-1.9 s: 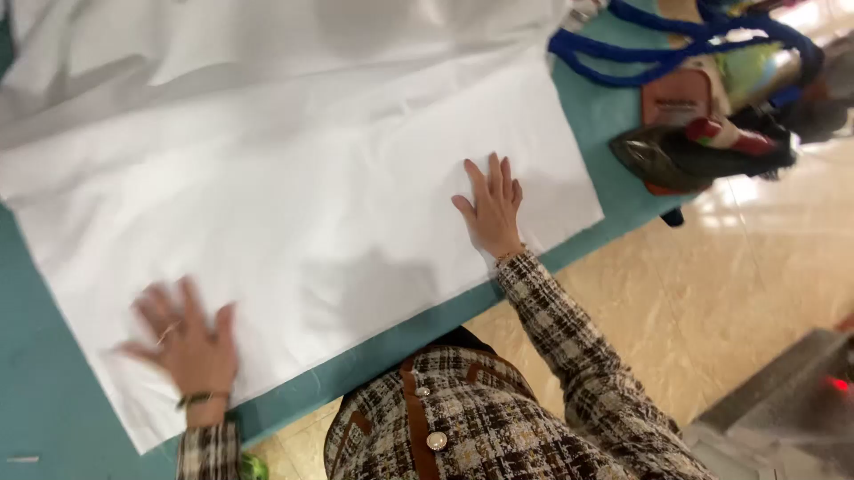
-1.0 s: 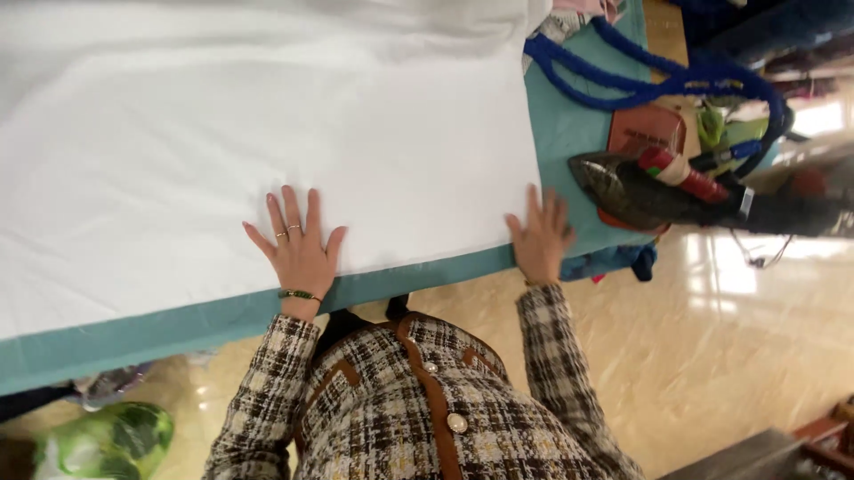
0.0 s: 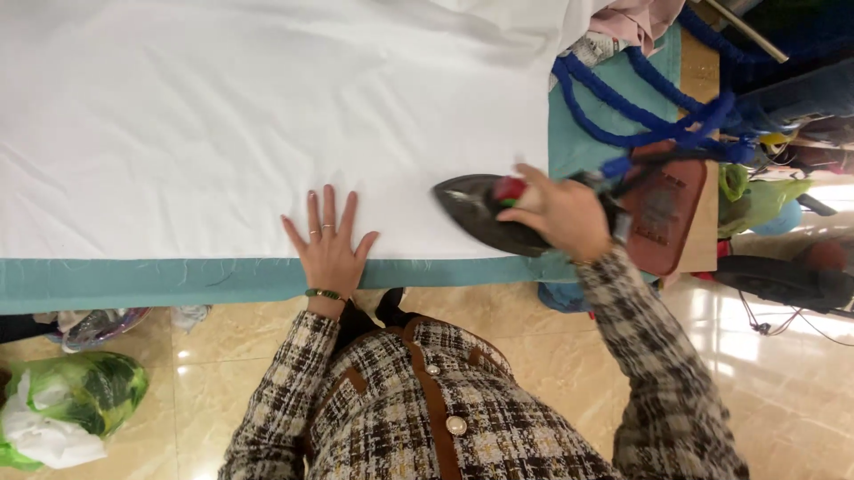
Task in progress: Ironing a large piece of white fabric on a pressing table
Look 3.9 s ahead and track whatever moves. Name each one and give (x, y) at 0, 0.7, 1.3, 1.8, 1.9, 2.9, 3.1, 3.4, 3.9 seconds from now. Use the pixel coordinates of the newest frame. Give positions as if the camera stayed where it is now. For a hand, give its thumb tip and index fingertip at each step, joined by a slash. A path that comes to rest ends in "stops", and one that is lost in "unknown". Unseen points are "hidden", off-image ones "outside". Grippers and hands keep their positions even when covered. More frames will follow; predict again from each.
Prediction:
dark steam iron with red handle and blue hose: (523, 213) (475, 167) (526, 133) (522, 200) (532, 167) (422, 136) (420, 106) (421, 217) (491, 221)
left hand: (379, 230)/(356, 191) (378, 229)/(354, 191) (457, 245)/(455, 201) (444, 216)/(430, 172) (431, 198)/(411, 151) (105, 179)/(69, 148) (100, 175)/(65, 147) (102, 178)/(55, 146) (389, 215)/(377, 174)
right hand: (496, 221)/(516, 169) (441, 165)/(475, 135) (507, 83)/(551, 77) (500, 167)/(542, 167) (512, 125)/(574, 106) (379, 118)/(423, 86) (370, 79)/(416, 67) (372, 230)/(410, 197) (452, 233)/(492, 213)

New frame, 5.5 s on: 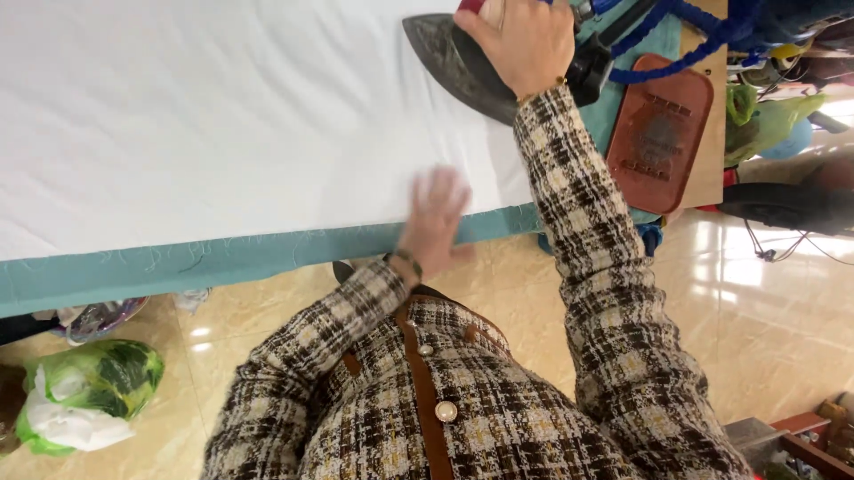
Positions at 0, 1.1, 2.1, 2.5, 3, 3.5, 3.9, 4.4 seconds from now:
dark steam iron with red handle and blue hose: (496, 60) (437, 171) (322, 155) (275, 152) (247, 60) (249, 167) (263, 58) (272, 168)
left hand: (482, 257)/(477, 193) (316, 187)/(275, 150) (34, 197)/outside (44, 100)/(17, 47) outside (24, 181)/outside outside outside
right hand: (454, 18)/outside (394, 189)/(425, 146) (268, 162)/(318, 114) (222, 156)/(274, 112) (183, 28)/outside (196, 163)/(250, 130) (210, 40)/outside (217, 184)/(263, 137)

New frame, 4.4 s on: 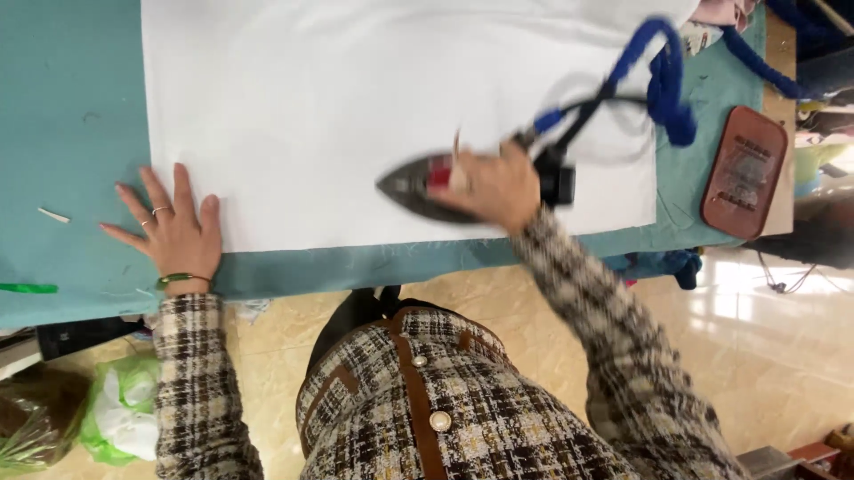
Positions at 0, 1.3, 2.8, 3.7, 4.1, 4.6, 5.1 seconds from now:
dark steam iron with red handle and blue hose: (472, 184) (403, 168) (292, 145) (277, 232) (264, 87) (273, 132) (310, 167)
left hand: (220, 199)/(181, 164) (230, 227)/(184, 197) (182, 241)/(171, 207) (148, 248)/(140, 215) (200, 252)/(188, 223) (161, 240)/(164, 216) (224, 185)/(200, 144)
right hand: (429, 196)/(461, 158) (356, 166)/(400, 139) (232, 150)/(284, 112) (221, 263)/(261, 223) (190, 46)/(258, 35) (208, 134)/(250, 87) (246, 178)/(298, 142)

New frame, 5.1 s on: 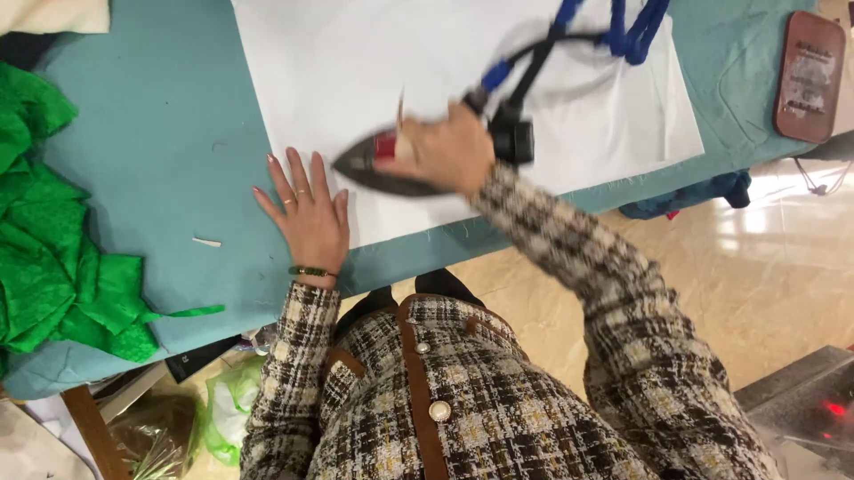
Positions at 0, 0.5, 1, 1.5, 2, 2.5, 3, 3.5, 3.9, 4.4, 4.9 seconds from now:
dark steam iron with red handle and blue hose: (427, 155) (463, 209) (472, 70) (523, 186) (537, 67) (556, 98) (556, 93) (534, 136) (491, 47) (456, 196) (380, 183)
left hand: (342, 189)/(316, 155) (362, 186)/(335, 151) (370, 191)/(340, 153) (397, 184)/(371, 147) (401, 187)/(373, 149) (562, 246)/(564, 185) (556, 268)/(562, 208) (457, 221)/(450, 192) (435, 228)/(421, 187) (314, 244)/(288, 216) (303, 245)/(284, 221)
right hand: (374, 176)/(410, 134) (416, 235)/(448, 194) (420, 69)/(462, 37) (474, 214)/(507, 181) (476, 67)/(511, 34) (486, 102)/(522, 70) (488, 101)/(531, 71) (472, 163)/(505, 127) (425, 49)/(466, 16) (402, 230)/(429, 182) (328, 194)/(363, 156)

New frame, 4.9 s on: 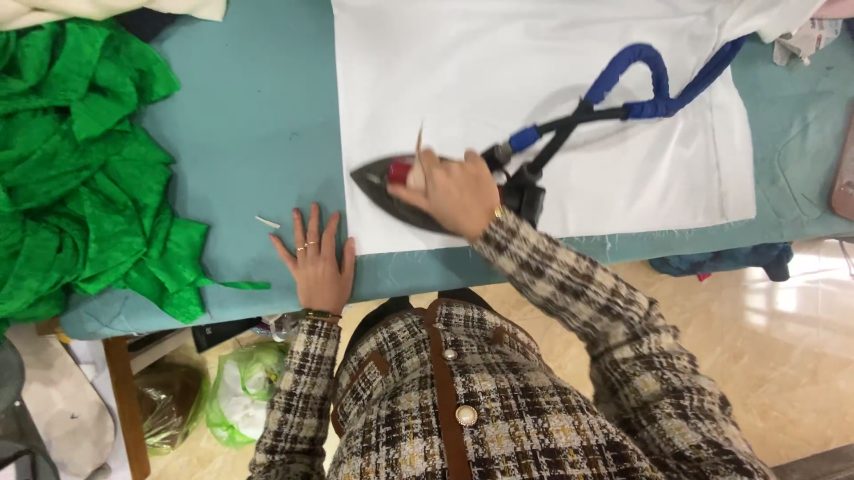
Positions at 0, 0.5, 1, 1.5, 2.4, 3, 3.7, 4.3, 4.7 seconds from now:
large white fabric: (540, 113) (540, 113) (540, 113) (540, 113) (540, 113) (540, 113) (540, 113) (521, 137) (517, 155)
dark steam iron with red handle and blue hose: (443, 192) (454, 103) (475, 234) (527, 126) (565, 175) (792, 208) outside stops
left hand: (351, 239)/(337, 213) (349, 236)/(335, 213) (350, 238)/(330, 210) (375, 229)/(353, 197) (436, 206)/(416, 161) (414, 204)/(373, 165) (399, 188)/(346, 164) (302, 195)/(300, 208) (283, 225)/(277, 221)
right hand: (388, 194)/(425, 164) (395, 95)/(437, 59) (429, 251)/(460, 218) (476, 124)/(516, 96) (532, 186)/(547, 153) (797, 187)/(803, 186) (739, 166)/(778, 133) (745, 180)/(737, 179) (743, 194)/(740, 201)

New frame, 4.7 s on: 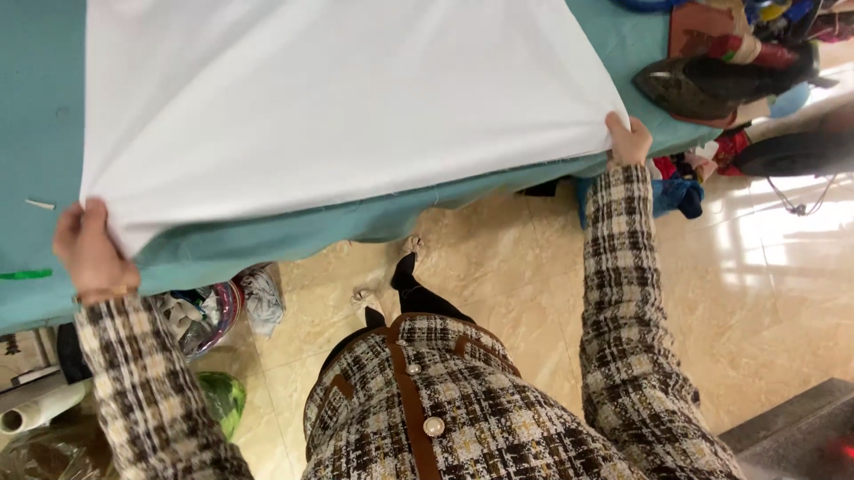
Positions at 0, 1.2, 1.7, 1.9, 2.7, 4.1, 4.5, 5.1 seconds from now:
large white fabric: (340, 93) (406, 58) (405, 28) (403, 10) (367, 19) (343, 16) (334, 46) (352, 77)
left hand: (106, 204)/(104, 204) (283, 7)/outside outside outside outside outside/(83, 24) unknown
right hand: (609, 116)/(613, 126) outside outside outside outside outside (621, 130)/(634, 126) (596, 166)/(596, 166)

